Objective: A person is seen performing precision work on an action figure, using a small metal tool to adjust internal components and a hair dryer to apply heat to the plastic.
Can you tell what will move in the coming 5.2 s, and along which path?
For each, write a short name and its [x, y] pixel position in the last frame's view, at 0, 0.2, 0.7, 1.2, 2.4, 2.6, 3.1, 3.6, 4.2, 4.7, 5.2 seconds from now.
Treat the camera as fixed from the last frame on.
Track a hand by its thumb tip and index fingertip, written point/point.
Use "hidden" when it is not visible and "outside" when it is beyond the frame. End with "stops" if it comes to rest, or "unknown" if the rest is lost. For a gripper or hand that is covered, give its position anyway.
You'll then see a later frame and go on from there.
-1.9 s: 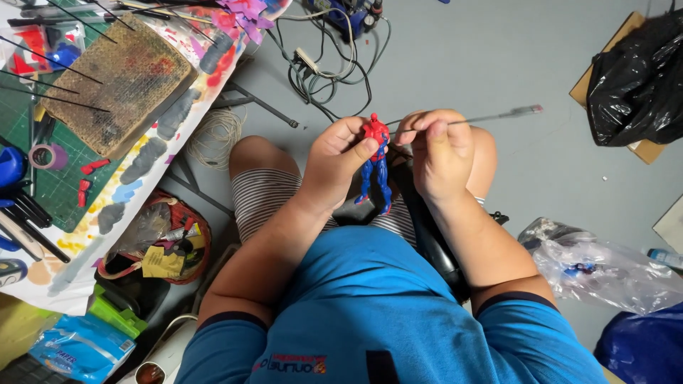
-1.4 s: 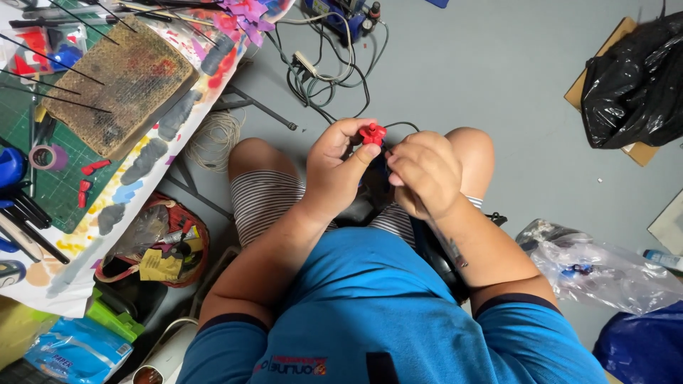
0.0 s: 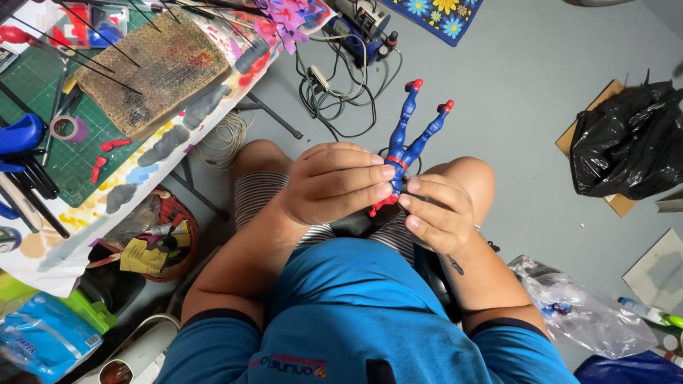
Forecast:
red and blue Spider-Man action figure: [397, 165] [400, 164] [397, 159] [389, 154] [388, 166] [389, 167] [392, 176] [391, 170] [393, 183] [389, 168] [387, 159]
thin black rod with metal clip: [440, 249] [438, 246] [440, 244] [462, 192] [471, 151] [467, 180] [470, 143] [476, 158] [438, 137] [471, 186] [465, 185]
left hand: [382, 186]/[393, 190] [381, 186]/[393, 187] [380, 179]/[393, 183] [387, 149]/[388, 127] [390, 152]/[386, 139] [391, 153]/[386, 136] [395, 159]/[400, 142] [392, 156]/[390, 140] [396, 164]/[404, 146] [389, 160]/[390, 137] [390, 155]/[384, 134]
right hand: [408, 222]/[405, 221] [406, 218]/[403, 220] [406, 217]/[402, 214] [437, 176]/[420, 163] [441, 144]/[426, 146] [429, 160]/[420, 156] [448, 143]/[431, 146] [444, 150]/[430, 152] [428, 139]/[415, 148] [431, 166]/[417, 162] [425, 165]/[414, 161]

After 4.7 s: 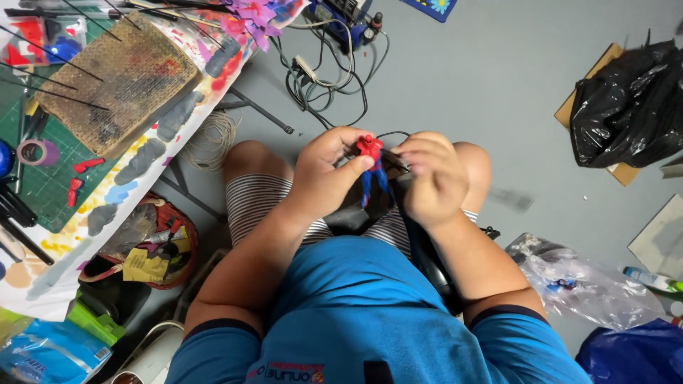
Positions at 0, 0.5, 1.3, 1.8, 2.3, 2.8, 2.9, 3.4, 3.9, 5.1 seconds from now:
red and blue Spider-Man action figure: [374, 166] [371, 157] [378, 183] [376, 176] [378, 178] [378, 181] [379, 181] [379, 184] [379, 185] [357, 170]
thin black rod with metal clip: [460, 180] [453, 179] [415, 128] [415, 126] [431, 135] [423, 147] [425, 146] [426, 145] [478, 123] [470, 152]
left hand: [372, 158]/[372, 134] [374, 151]/[365, 130] [376, 158]/[381, 142] [373, 152]/[374, 144] [379, 158]/[380, 146] [380, 159]/[383, 147] [380, 160]/[383, 148] [382, 162]/[384, 151] [381, 161]/[388, 150] [356, 145]/[391, 134]
right hand: [416, 162]/[403, 158] [410, 162]/[399, 157] [409, 129]/[395, 139] [414, 124]/[399, 130] [390, 156]/[396, 136] [389, 158]/[389, 146] [393, 153]/[390, 146] [393, 158]/[390, 147] [447, 136]/[435, 130] [454, 151]/[425, 149]

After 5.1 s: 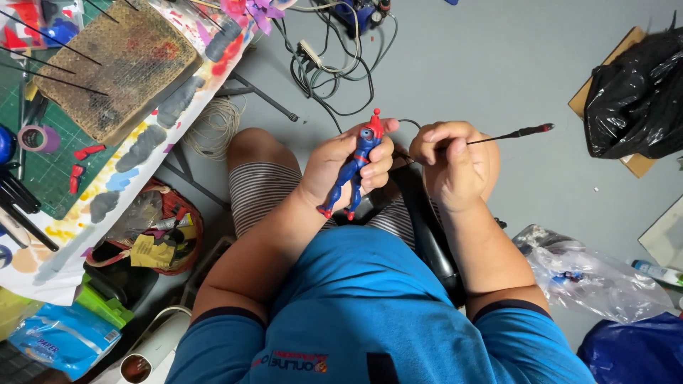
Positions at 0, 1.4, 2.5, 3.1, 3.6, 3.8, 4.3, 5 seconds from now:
red and blue Spider-Man action figure: [359, 160] [374, 165] [378, 161] [376, 162] [379, 169] stops
thin black rod with metal clip: [477, 142] [468, 182] [432, 196] [433, 204] [476, 164] [477, 161] [469, 161] [471, 171]
left hand: [358, 134]/[395, 123] [373, 135]/[393, 132] [378, 139]/[389, 132] [384, 141]/[388, 130] [381, 142]/[391, 141] stops
right hand: [460, 140]/[430, 139] [420, 161]/[413, 157] [395, 157]/[393, 155] [406, 180]/[397, 159] [423, 147]/[416, 149] [424, 146]/[417, 148] [422, 142]/[414, 144] [431, 156]/[423, 154]

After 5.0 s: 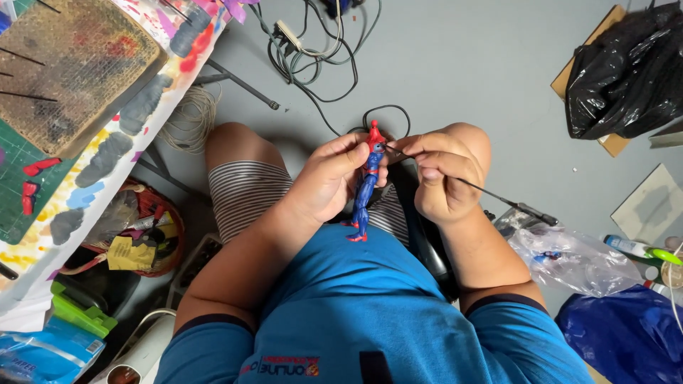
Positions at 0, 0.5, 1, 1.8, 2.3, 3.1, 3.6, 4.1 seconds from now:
thin black rod with metal clip: [471, 185] [469, 194] [468, 195] [469, 203] [469, 202] [447, 214] [429, 240] [437, 224]
right hand: [429, 169]/[419, 164] [435, 179]/[424, 170] [429, 182]/[421, 174] [432, 187]/[424, 175] [427, 180]/[422, 173] [409, 189]/[407, 176] [393, 201]/[391, 188] [398, 194]/[396, 179]

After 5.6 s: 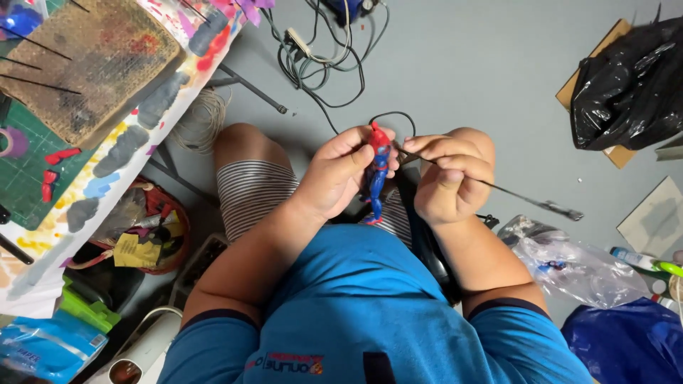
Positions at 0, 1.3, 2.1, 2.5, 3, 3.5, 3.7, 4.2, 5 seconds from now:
red and blue Spider-Man action figure: [380, 170] [371, 150] [378, 150] [379, 152] [382, 160] [380, 156] [378, 155] [383, 168] [379, 158]
thin black rod with metal clip: [489, 185] [499, 140] [481, 152] [460, 177] [468, 124] [475, 145] [474, 161] [456, 118] [481, 109]
left hand: [373, 147]/[384, 136] [367, 128]/[376, 115] [372, 124]/[380, 113] [375, 128]/[380, 116] [379, 136]/[384, 126] [380, 136]/[377, 124] [380, 138]/[376, 125] [387, 148]/[387, 137] [380, 139]/[381, 129]
right hand: [461, 174]/[438, 166] [470, 129]/[453, 130] [467, 143]/[439, 141] [431, 163]/[414, 152] [458, 122]/[432, 129] [459, 137]/[433, 139] [454, 150]/[428, 147] [455, 115]/[430, 123] [487, 103]/[456, 111]

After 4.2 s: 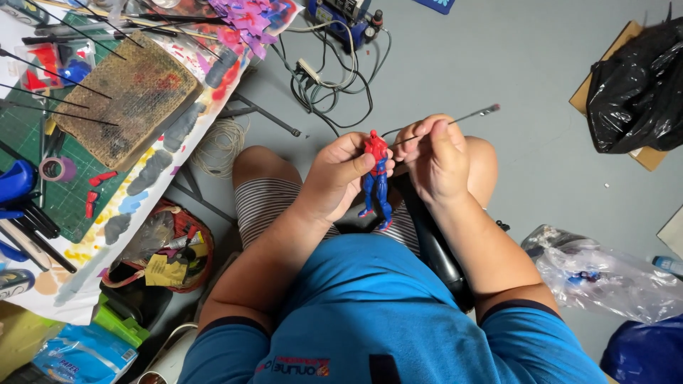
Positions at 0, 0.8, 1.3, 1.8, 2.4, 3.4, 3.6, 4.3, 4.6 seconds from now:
red and blue Spider-Man action figure: [377, 175] [373, 166] [379, 158] [383, 162] [379, 158] [333, 172] [330, 180] [306, 183] [300, 182]
thin black rod with metal clip: [444, 126] [467, 116] [420, 118] [416, 121] [414, 127] [374, 126] [351, 127] [240, 98] [144, 80]
left hand: [378, 156]/[379, 147] [372, 149]/[373, 140] [391, 157]/[382, 128] [392, 177]/[375, 124] [383, 166]/[377, 144] [326, 154]/[334, 160] [325, 161]/[332, 168] [300, 164]/[308, 165] [292, 166]/[302, 165]
right hand: [443, 124]/[421, 132] [472, 110]/[445, 120] [395, 129]/[393, 122] [390, 133]/[389, 138] [393, 137]/[390, 142] [378, 140]/[369, 139] [364, 141]/[352, 139] [281, 105]/[260, 96] [204, 85]/[191, 84]

